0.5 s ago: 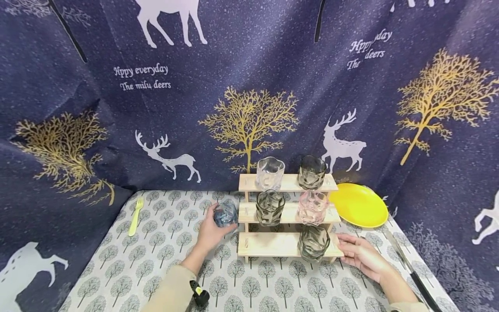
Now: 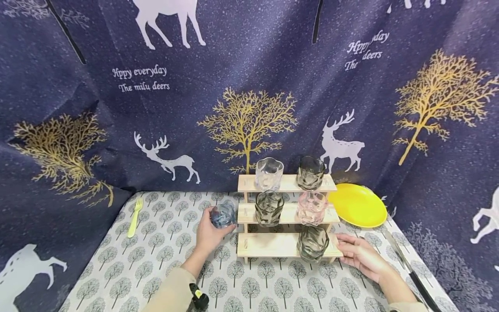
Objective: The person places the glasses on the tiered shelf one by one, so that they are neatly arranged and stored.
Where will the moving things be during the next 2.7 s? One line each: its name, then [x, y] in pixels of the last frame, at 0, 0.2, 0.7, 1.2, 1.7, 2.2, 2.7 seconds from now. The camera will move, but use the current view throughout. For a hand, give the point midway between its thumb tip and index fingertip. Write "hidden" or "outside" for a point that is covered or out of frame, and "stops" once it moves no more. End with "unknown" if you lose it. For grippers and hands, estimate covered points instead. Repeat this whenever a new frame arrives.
blue-tinted glass: [222, 216] [220, 217] [215, 221] [225, 232] [251, 242] [267, 244] [271, 244]
left hand: [223, 217] [221, 218] [217, 221] [228, 231] [256, 242] [269, 246] [272, 246]

